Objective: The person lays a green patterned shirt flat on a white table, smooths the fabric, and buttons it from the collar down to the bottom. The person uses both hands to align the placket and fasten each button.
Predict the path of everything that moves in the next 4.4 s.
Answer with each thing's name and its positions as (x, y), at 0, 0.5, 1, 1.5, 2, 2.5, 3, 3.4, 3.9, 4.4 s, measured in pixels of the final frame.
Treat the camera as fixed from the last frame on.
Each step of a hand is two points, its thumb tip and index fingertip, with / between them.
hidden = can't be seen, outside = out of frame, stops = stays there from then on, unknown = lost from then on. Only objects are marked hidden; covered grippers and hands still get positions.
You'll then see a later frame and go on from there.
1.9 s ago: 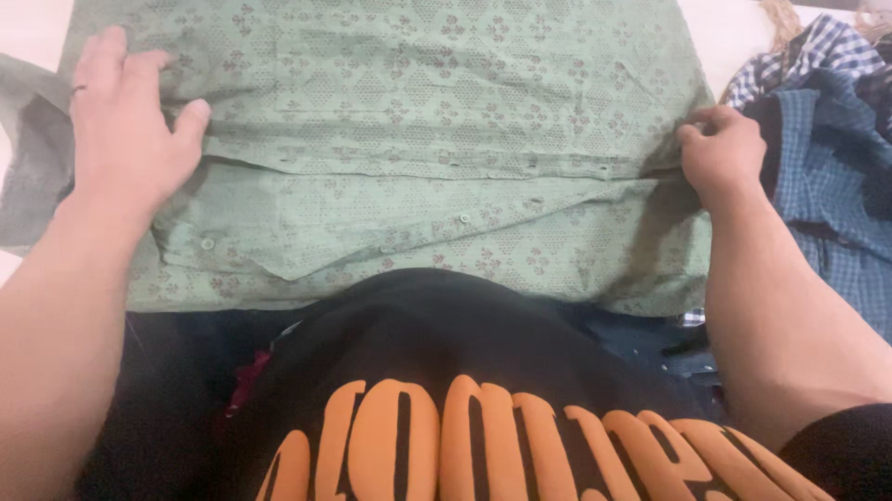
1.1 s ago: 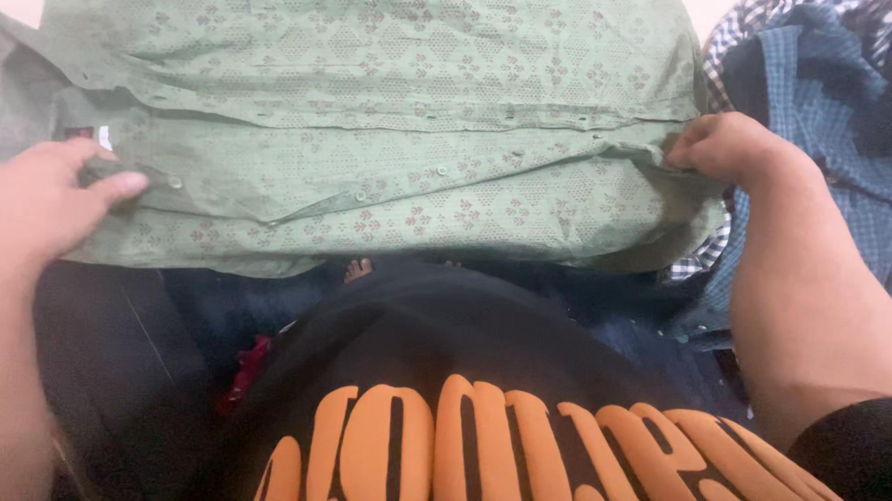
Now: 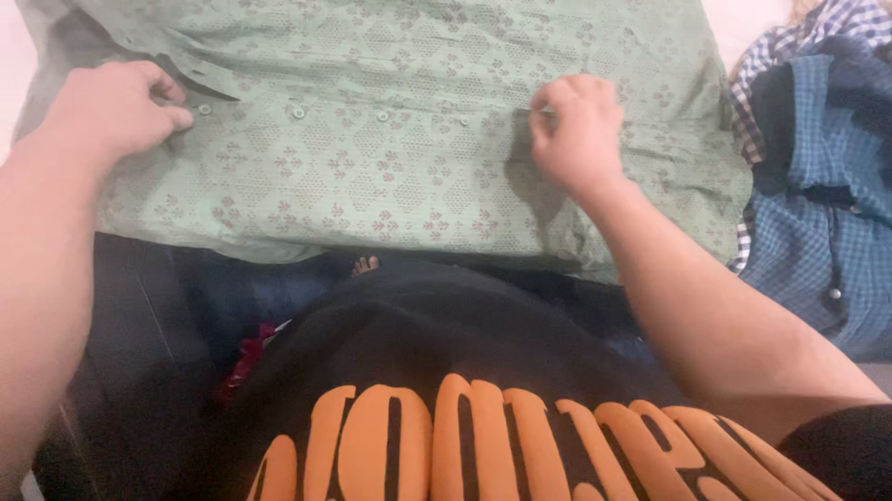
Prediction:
green patterned button-up shirt: (390, 111) (396, 115) (404, 121) (422, 131) (428, 130) (442, 136) (446, 142) stops
left hand: (183, 123)/(166, 98) (175, 115)/(152, 78) (177, 104)/(181, 79) (232, 123)/(227, 111) (236, 114)/(240, 102) (251, 116)/(248, 108) (255, 111)/(254, 112) (256, 113)/(261, 120) (261, 114)/(263, 116) (254, 107)/(269, 82)
right hand: (543, 121)/(541, 110) (352, 151)/(344, 141) (243, 104)/(226, 60) (247, 95)/(245, 72) (261, 95)/(262, 89) (266, 103)/(272, 101) (267, 115)/(270, 102) (268, 121)/(278, 109) (272, 116)/(277, 97) (281, 110)/(272, 94)

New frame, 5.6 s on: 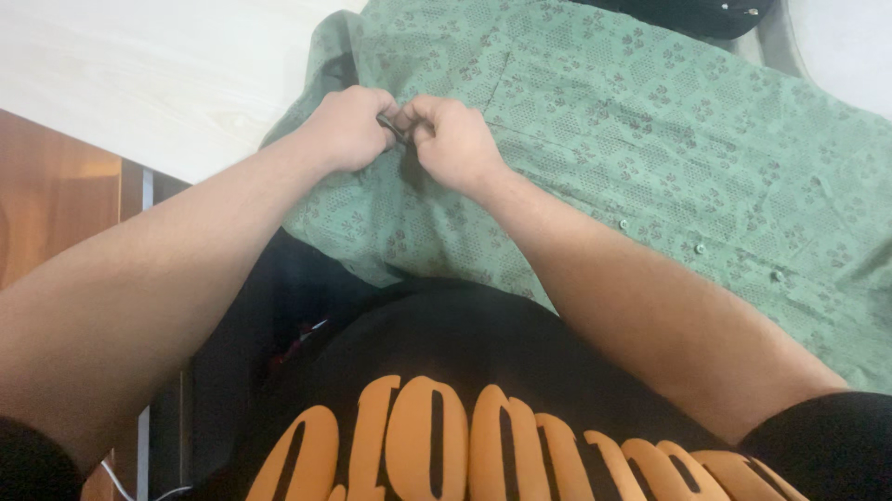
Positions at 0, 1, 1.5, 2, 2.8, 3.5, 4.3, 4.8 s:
left hand: (390, 139)/(394, 120) (385, 134)/(395, 125) (384, 145)/(386, 126) (364, 125)/(352, 91) (324, 85)/(286, 24) (312, 99)/(302, 71) (267, 77)/(263, 65) (337, 93)/(311, 54)
right hand: (417, 132)/(401, 121) (408, 152)/(404, 137) (414, 155)/(409, 145) (412, 156)/(405, 138) (414, 166)/(408, 138) (355, 106)/(383, 70) (385, 99)/(378, 82) (405, 136)/(389, 130)

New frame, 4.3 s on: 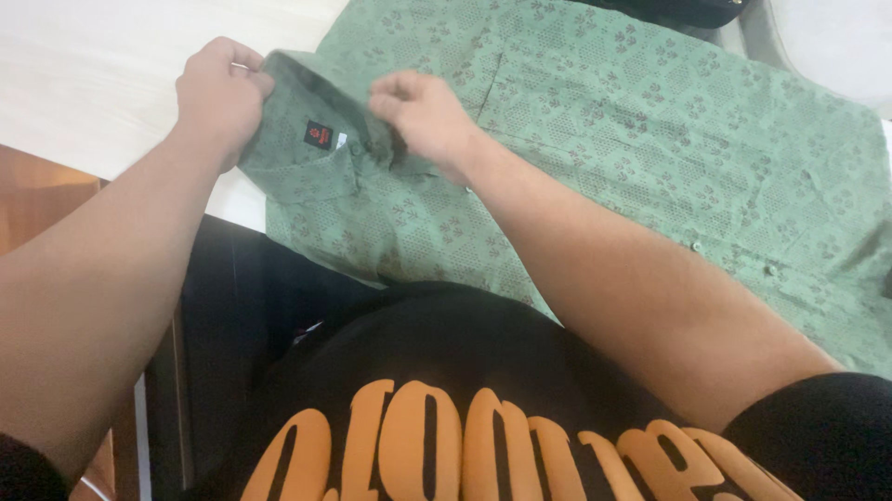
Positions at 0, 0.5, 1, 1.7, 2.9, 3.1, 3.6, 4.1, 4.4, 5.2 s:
green patterned button-up shirt: (560, 192) (561, 181) (537, 170) (533, 181) (539, 184) (540, 181) (543, 177) (545, 177) (546, 177) (535, 182)
left hand: (264, 84)/(260, 72) (332, 97)/(306, 59) (342, 127)/(343, 102) (419, 195)/(428, 161) (414, 193)/(431, 166) (416, 194)/(432, 163) (418, 195)/(436, 163) (418, 197)/(436, 164) (424, 199)/(439, 167) (427, 198)/(440, 159)
right hand: (380, 101)/(373, 85) (401, 137)/(385, 132) (441, 153)/(439, 136) (455, 165)/(451, 151) (457, 164)/(455, 149) (460, 157)/(457, 151) (463, 156)/(460, 150) (465, 149)/(464, 144) (471, 132)/(468, 123) (455, 135)/(447, 129)

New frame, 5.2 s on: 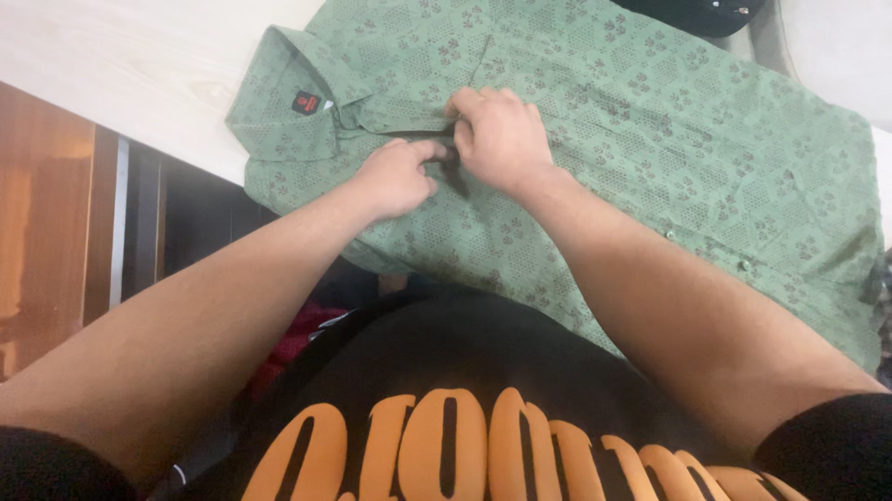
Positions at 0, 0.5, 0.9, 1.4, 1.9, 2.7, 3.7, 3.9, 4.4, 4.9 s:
green patterned button-up shirt: (544, 178) (537, 176) (542, 181) (542, 179) (539, 181) (526, 170) (525, 171) (529, 167) (526, 163) (528, 157)
left hand: (432, 189)/(446, 149) (433, 169)/(443, 131) (434, 186)/(445, 161) (431, 179)/(442, 159) (443, 171)/(436, 166) (433, 155)/(418, 144) (430, 160)/(431, 153) (431, 162)/(428, 153) (438, 148)/(437, 135) (432, 157)/(443, 134)
right hand: (465, 125)/(457, 118) (457, 150)/(452, 129) (462, 153)/(461, 147) (465, 157)/(469, 150) (462, 161)/(455, 155) (451, 153)/(444, 149) (454, 163)/(447, 157) (456, 166)/(447, 159) (454, 163)/(457, 152) (460, 156)/(457, 141)

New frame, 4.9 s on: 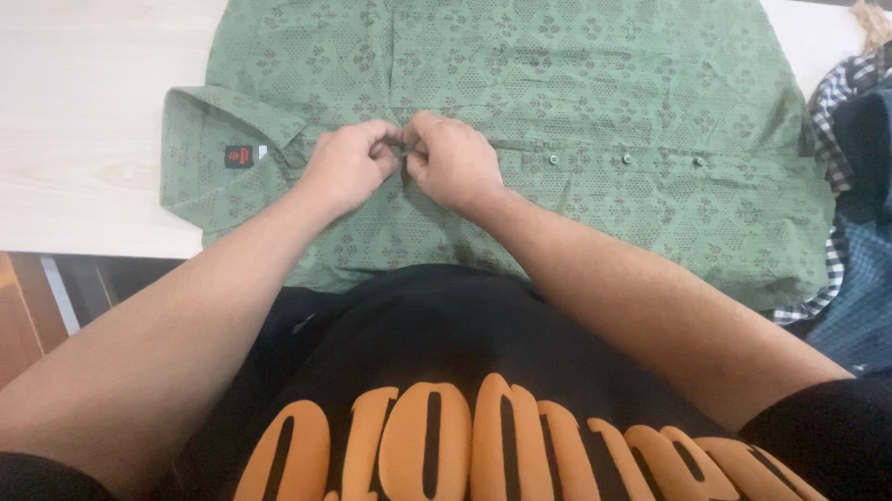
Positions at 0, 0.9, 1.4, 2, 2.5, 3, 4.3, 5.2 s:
green patterned button-up shirt: (488, 147) (489, 147) (481, 138) (482, 138) (479, 144) (480, 150) (430, 137) (411, 137)
left hand: (390, 163)/(398, 138) (399, 165)/(397, 151) (402, 155)/(395, 147) (395, 167)/(393, 143) (400, 163)/(397, 149) (392, 161)/(393, 154) (335, 133)/(335, 128) (334, 166)/(293, 92)
right hand: (418, 158)/(413, 143) (417, 159)/(413, 153) (426, 154)/(410, 153) (415, 155)/(410, 148) (416, 162)/(419, 159) (419, 158)/(411, 154) (431, 153)/(420, 133) (425, 190)/(429, 136)

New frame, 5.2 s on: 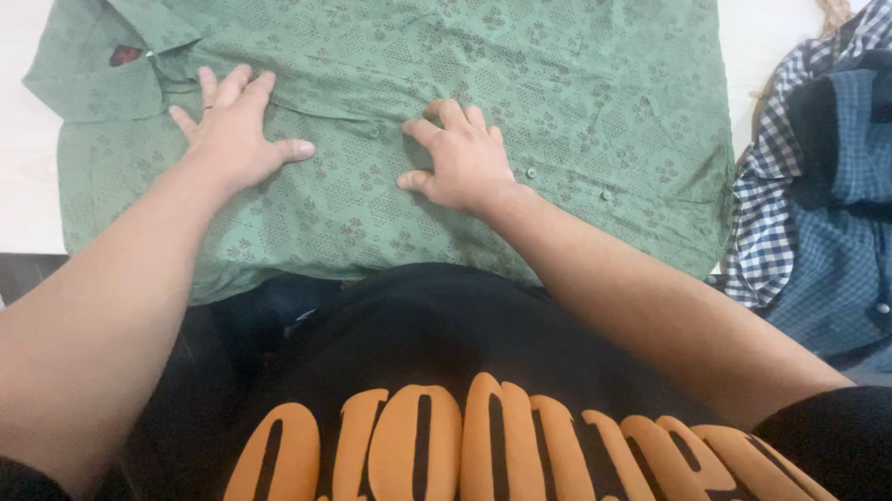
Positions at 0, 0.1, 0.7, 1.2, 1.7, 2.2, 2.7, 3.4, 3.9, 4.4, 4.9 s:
green patterned button-up shirt: (390, 128) (391, 132) (389, 141) (374, 136) (370, 132) (377, 141) (380, 139) (369, 143) (375, 152) stops
left hand: (309, 154)/(267, 74) (313, 146)/(279, 78) (371, 157)/(368, 135) (361, 160)/(368, 139) (362, 138)/(378, 114) (370, 143)/(353, 107) (360, 145)/(364, 127) (362, 162)/(347, 96) (374, 167)/(345, 109) (374, 163)/(345, 107) (373, 166)/(326, 100)
right hand: (404, 182)/(410, 128) (405, 171)/(408, 132) (437, 140)/(437, 132) (445, 142)/(446, 139) (535, 102)/(532, 97) (686, 173)/(707, 180) (695, 187)/(721, 171) (617, 172)/(652, 143) (623, 146)/(653, 115) (597, 154)/(624, 120) (474, 150)/(477, 111)

